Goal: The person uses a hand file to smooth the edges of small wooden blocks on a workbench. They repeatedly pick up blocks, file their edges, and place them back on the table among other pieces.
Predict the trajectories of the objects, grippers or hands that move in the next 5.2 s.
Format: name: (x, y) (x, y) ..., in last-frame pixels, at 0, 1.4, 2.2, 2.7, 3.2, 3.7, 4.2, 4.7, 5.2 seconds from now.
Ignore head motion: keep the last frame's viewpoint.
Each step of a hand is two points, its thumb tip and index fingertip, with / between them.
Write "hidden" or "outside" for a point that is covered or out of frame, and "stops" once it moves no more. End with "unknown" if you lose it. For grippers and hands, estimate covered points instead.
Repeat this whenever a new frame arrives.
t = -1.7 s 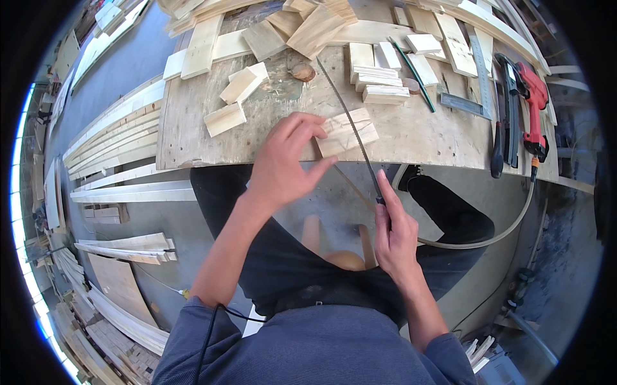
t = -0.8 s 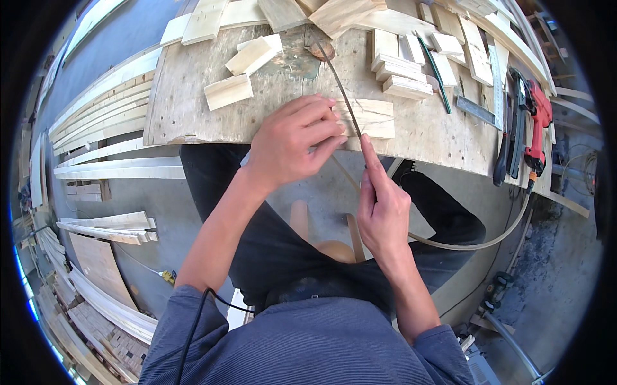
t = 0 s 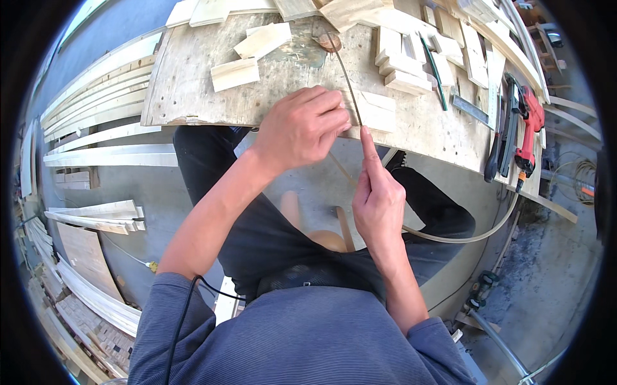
narrow hand saw with black handle: (359, 117) (377, 177) (366, 145) (371, 162) (373, 156) (399, 164) (379, 141) (366, 128) (366, 125)
left hand: (341, 125)/(336, 122) (342, 124)/(335, 120) (342, 123)/(336, 119) (346, 123)/(339, 121) (343, 117)/(339, 112) (346, 119)/(339, 117) (340, 135)/(341, 129) (346, 142)/(349, 133) (347, 144)/(349, 133)
right hand: (364, 174)/(365, 126) (385, 235)/(387, 203) (372, 209)/(375, 168) (376, 224)/(380, 186) (379, 221)/(382, 182) (391, 217)/(402, 184) (378, 201)/(389, 163) (371, 190)/(376, 151) (371, 187)/(377, 146)

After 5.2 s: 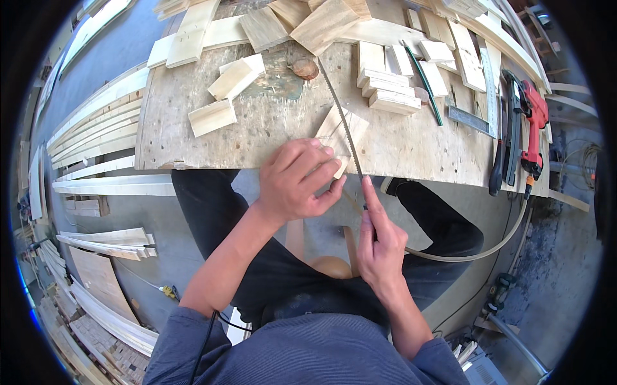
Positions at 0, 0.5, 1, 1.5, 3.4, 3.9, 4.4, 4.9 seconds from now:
narrow hand saw with black handle: (354, 152) (353, 153) (361, 165) (359, 166) (371, 185) (357, 151) (360, 157) (364, 168)
left hand: (336, 174)/(336, 163) (337, 170)/(338, 162) (338, 167)/(338, 161) (337, 169)/(339, 161) (337, 160)/(339, 160) stops
right hand: (365, 216)/(367, 174) (366, 217)/(364, 175) (371, 229)/(371, 189) (372, 232)/(370, 190) (389, 243)/(384, 208) (378, 218)/(371, 177) (375, 219)/(370, 179) (374, 229)/(372, 188)

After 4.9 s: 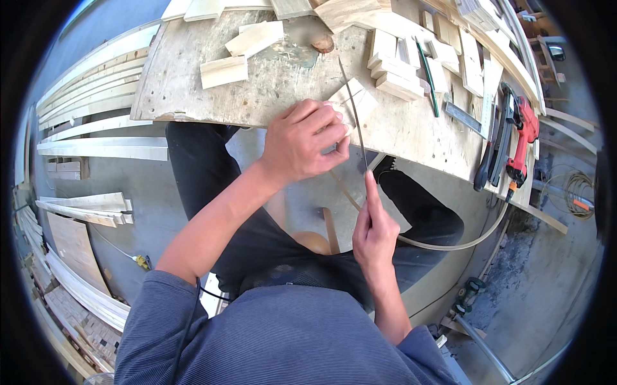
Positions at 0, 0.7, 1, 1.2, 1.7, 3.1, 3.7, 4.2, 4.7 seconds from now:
narrow hand saw with black handle: (362, 144) (360, 141) (360, 139) (362, 161) (440, 175) (347, 130) (347, 131) (348, 136) (346, 144)
small wooden block with marked lines: (349, 105) (348, 99) (343, 96) (347, 100) (340, 118) (341, 98) stops
left hand: (338, 134)/(339, 130) (335, 130)/(339, 127) (336, 129)/(338, 126) (336, 127)/(338, 124) (312, 139)/(316, 135) (326, 128)/(322, 123) (326, 128)/(322, 127) (324, 130)/(329, 125) (321, 129)/(325, 127)
right hand: (363, 205)/(367, 164) (367, 204)/(369, 167) (363, 209)/(368, 167) (367, 217)/(373, 184) (410, 232)/(431, 207) (356, 178)/(355, 137) (361, 184)/(355, 145) (362, 198)/(359, 155) (360, 206)/(358, 160)

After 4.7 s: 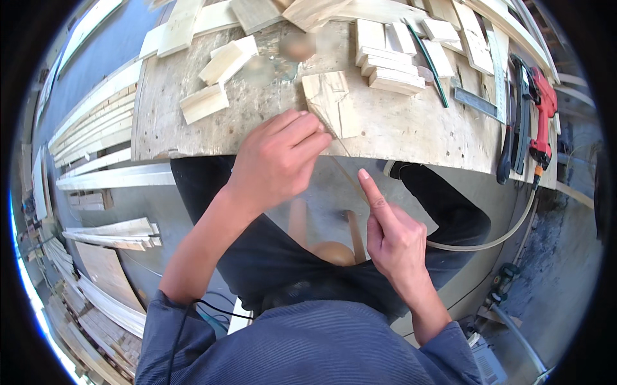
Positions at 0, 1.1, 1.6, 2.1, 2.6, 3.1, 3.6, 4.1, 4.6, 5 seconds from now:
narrow hand saw with black handle: (347, 154) (327, 146) (326, 142) (324, 142) (326, 142) (326, 144) (330, 146) (325, 140) (339, 158) (342, 159)
left hand: (316, 143)/(320, 141) (307, 145)/(314, 144) (309, 143)/(314, 142) (305, 144)/(310, 140) (309, 141)/(316, 138) (304, 144)/(315, 140) (306, 142)/(314, 137) (305, 140)/(315, 138) stops
right hand: (373, 217)/(361, 171) (350, 213)/(341, 161) (348, 209)/(340, 155) (348, 214)/(341, 159) (348, 213)/(345, 159) (349, 216)/(345, 161) (355, 223)/(349, 168) (349, 215)/(345, 160) (360, 230)/(358, 181) (364, 225)/(360, 178)

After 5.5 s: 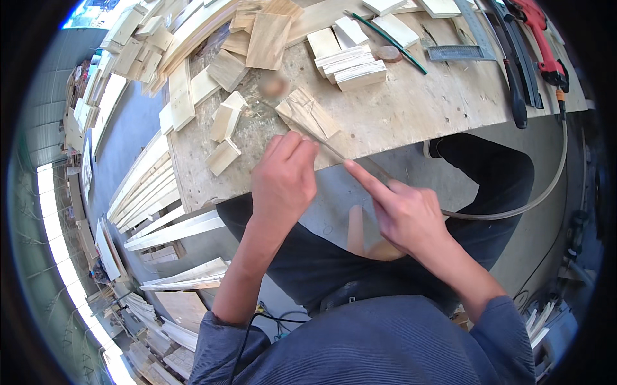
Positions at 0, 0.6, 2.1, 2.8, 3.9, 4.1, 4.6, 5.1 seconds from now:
narrow hand saw with black handle: (335, 153) (351, 164) (360, 140) (318, 112) (330, 122) (343, 134) (351, 145) (337, 122)
small wooden block with marked lines: (308, 116) (304, 117) (323, 131) (310, 115) (314, 107) (328, 114) (331, 126) (328, 123)
left hand: (308, 154)/(312, 147) (304, 153)/(310, 147) (318, 125)/(300, 120) (313, 123)/(300, 117) (317, 118)/(309, 116) (328, 126)/(324, 122) (335, 136)/(336, 133) (335, 134)/(331, 132)
right hand: (383, 205)/(354, 161) (393, 215)/(369, 174) (396, 209)/(388, 160) (369, 174)/(336, 123) (388, 179)/(348, 131) (407, 197)/(365, 145) (423, 212)/(379, 160) (386, 176)/(352, 126)

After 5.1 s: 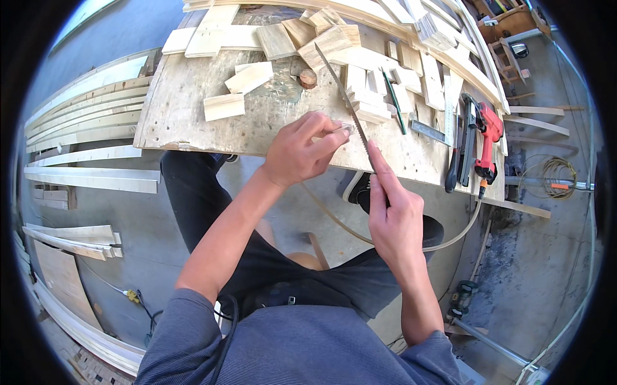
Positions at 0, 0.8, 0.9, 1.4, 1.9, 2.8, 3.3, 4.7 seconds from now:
narrow hand saw with black handle: (362, 132) (350, 111) (350, 110) (349, 104) (344, 143) (368, 164) (385, 183) (332, 178)
small wooden block with marked lines: (341, 130) (340, 121) (340, 118) (339, 113) (328, 145) (333, 144) (316, 137) (328, 140)
left hand: (338, 140)/(344, 137) (337, 127)/(339, 121) (339, 126)/(338, 120) (339, 121)/(333, 117) (326, 131)/(313, 123) (322, 170)/(327, 141) (290, 141)/(309, 132) (320, 157)/(321, 152)
right hand: (374, 182)/(373, 139) (355, 157)/(359, 116) (353, 154)/(357, 113) (349, 151)/(356, 112) (351, 193)/(355, 155) (371, 215)/(378, 179) (379, 228)/(392, 199) (336, 217)/(343, 183)

